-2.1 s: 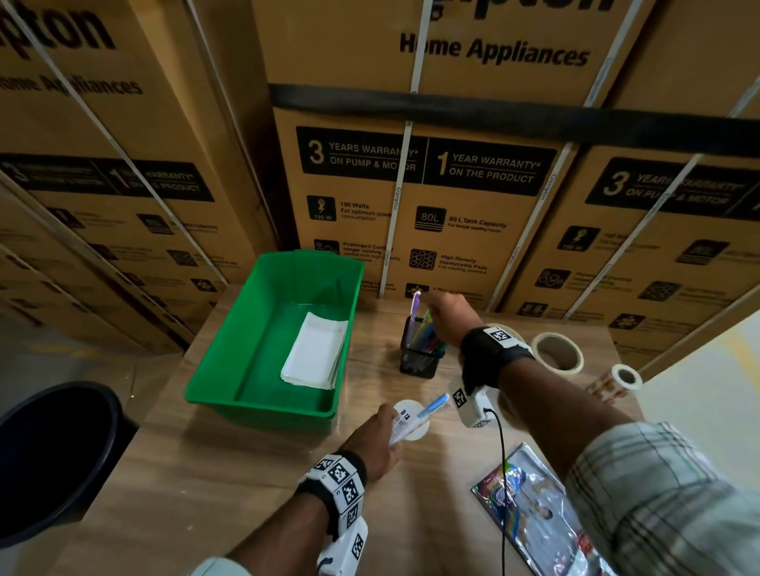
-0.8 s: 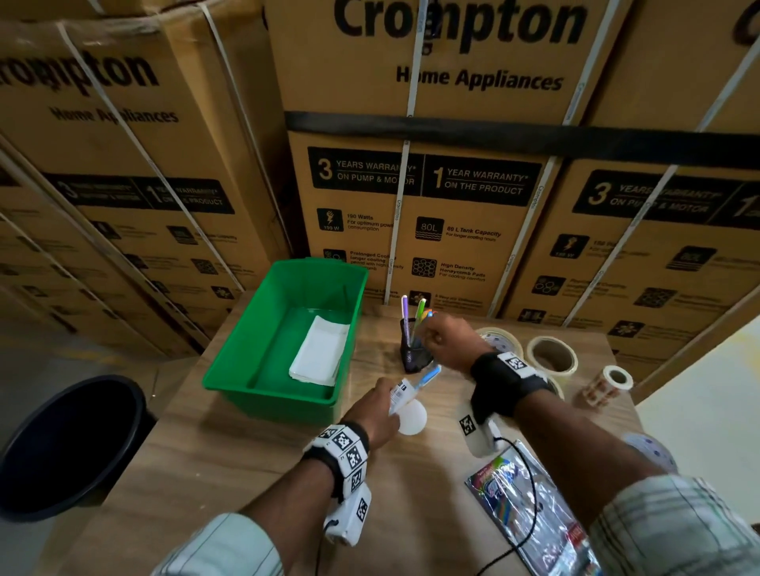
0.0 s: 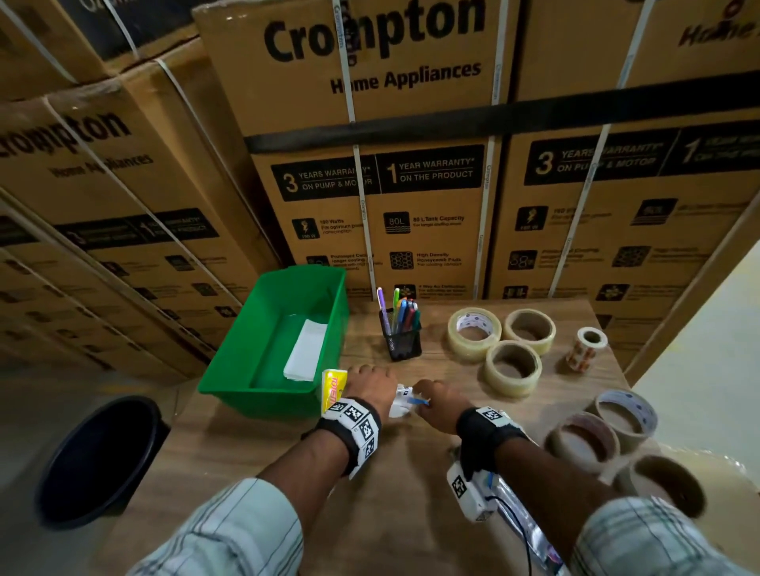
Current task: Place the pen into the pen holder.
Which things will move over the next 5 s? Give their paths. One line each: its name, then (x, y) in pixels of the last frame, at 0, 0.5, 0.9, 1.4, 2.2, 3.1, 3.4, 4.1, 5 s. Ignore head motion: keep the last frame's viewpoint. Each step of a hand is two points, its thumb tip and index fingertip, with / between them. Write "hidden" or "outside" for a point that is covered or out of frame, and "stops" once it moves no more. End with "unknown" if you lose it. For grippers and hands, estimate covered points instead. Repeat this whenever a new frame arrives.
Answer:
blue pen: (414, 401) (415, 400) (413, 397) (463, 352) (443, 365) (391, 382) (385, 363) (391, 300) (387, 308)
red pen: hidden hidden (418, 399) (432, 378) (413, 385) (396, 361) (391, 353) (386, 301) (382, 308)
white and yellow pen packet: (366, 395) (359, 387) (358, 389) (356, 393) (396, 443) stops
left hand: (392, 404)/(386, 369) (369, 396)/(383, 364) (369, 391)/(379, 368) (379, 405)/(376, 378) (405, 411)/(389, 395) (385, 370)/(396, 375) (376, 364)/(385, 365) (372, 355)/(368, 346) (381, 356)/(384, 348)
right hand: (420, 406)/(417, 388) (431, 401)/(424, 392) (431, 405)/(422, 384) (475, 357)/(469, 357) (453, 382)/(447, 387) (396, 374)/(391, 367) (400, 352)/(376, 331) (398, 267)/(391, 270) (398, 301)/(378, 275)

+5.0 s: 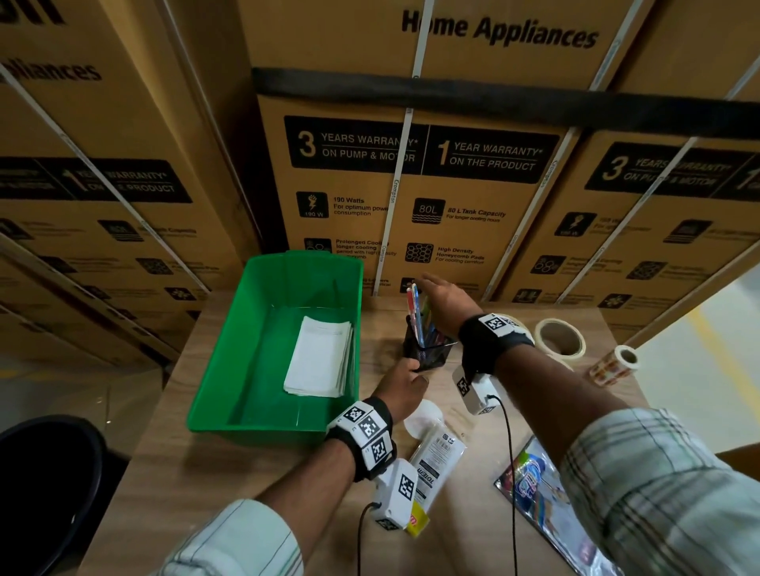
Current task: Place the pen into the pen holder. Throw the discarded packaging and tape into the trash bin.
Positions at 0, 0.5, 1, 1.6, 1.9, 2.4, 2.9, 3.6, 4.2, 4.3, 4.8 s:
white and yellow pen packet: (430, 473) (430, 473) (441, 468) (480, 485) (483, 513) outside outside outside outside outside outside
shiny printed plastic wrapper: (556, 511) (556, 511) (556, 511) (556, 511) (556, 511) (556, 503) (529, 507) (443, 522) outside (40, 567) (24, 488)
left hand: (423, 376)/(417, 363) (426, 378)/(421, 363) (431, 457)/(415, 430) (459, 451)/(457, 444) (471, 455)/(470, 439) (486, 539)/(487, 514) (497, 561)/(498, 546) outside outside outside outside
right hand: (441, 310)/(415, 276) (443, 327)/(416, 282) (477, 431)/(464, 403) (491, 446)/(473, 423) (513, 468)/(483, 453) (576, 543)/(560, 511) (581, 552)/(575, 511) (516, 551)/(506, 537) outside/(98, 575) outside/(62, 549) (19, 484)/(21, 474)

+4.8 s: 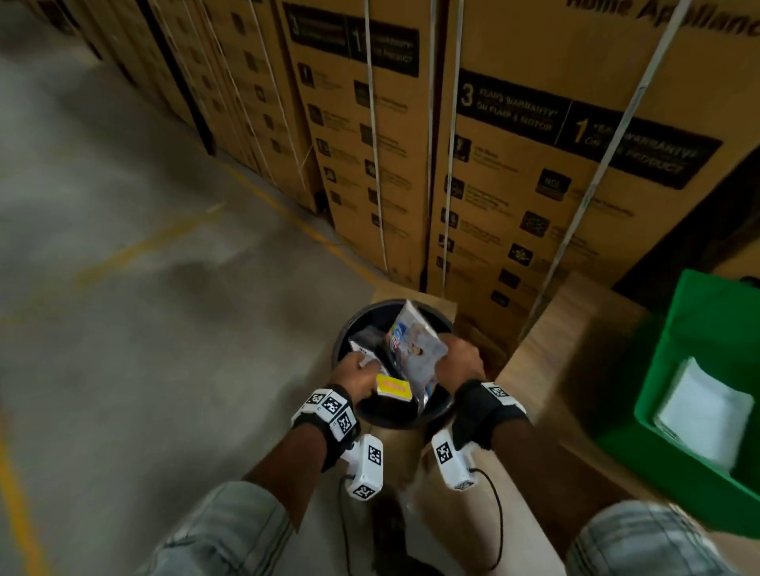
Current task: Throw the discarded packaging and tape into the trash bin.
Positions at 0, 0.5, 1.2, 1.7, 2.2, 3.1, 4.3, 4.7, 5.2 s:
white and yellow pen packet: (381, 373) (389, 379) (395, 405) stops
used tape roll with pinkish core: outside outside outside outside outside outside (469, 539) (373, 434) (376, 362)
used tape roll with brown core: outside outside outside outside outside outside (559, 570) (436, 441) (414, 362)
left hand: (378, 361)/(371, 361) (387, 373)/(387, 371) (482, 498)/(492, 485) outside outside outside outside (360, 479)/(370, 452) (385, 362)/(383, 354)
right hand: (439, 354)/(433, 345) (413, 362)/(417, 346) (541, 536)/(547, 499) outside outside outside outside (452, 472)/(435, 445) (423, 365)/(407, 351)

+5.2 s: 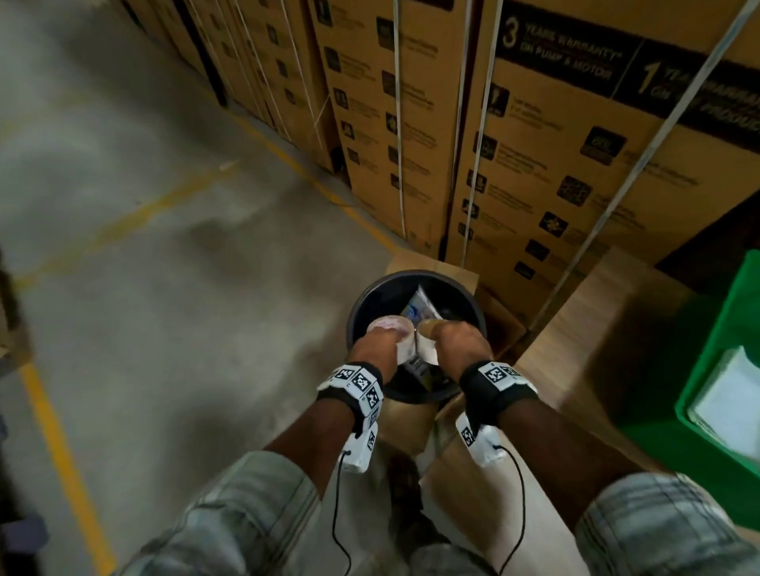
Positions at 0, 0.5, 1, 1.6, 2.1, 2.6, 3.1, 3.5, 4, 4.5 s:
used tape roll with pinkish core: (392, 337) (391, 342) (391, 348) (392, 354) stops
used tape roll with white printed core: outside outside outside outside outside outside outside outside (450, 467) (417, 367)
left hand: (402, 340)/(400, 330) (401, 356)/(399, 346) (415, 358)/(424, 350) outside outside outside outside outside (404, 495)/(408, 479) (372, 390)/(377, 384)
right hand: (442, 344)/(425, 329) (425, 351)/(427, 351) (443, 365)/(426, 348) outside outside outside outside outside (482, 511)/(470, 500) (426, 374)/(423, 349)

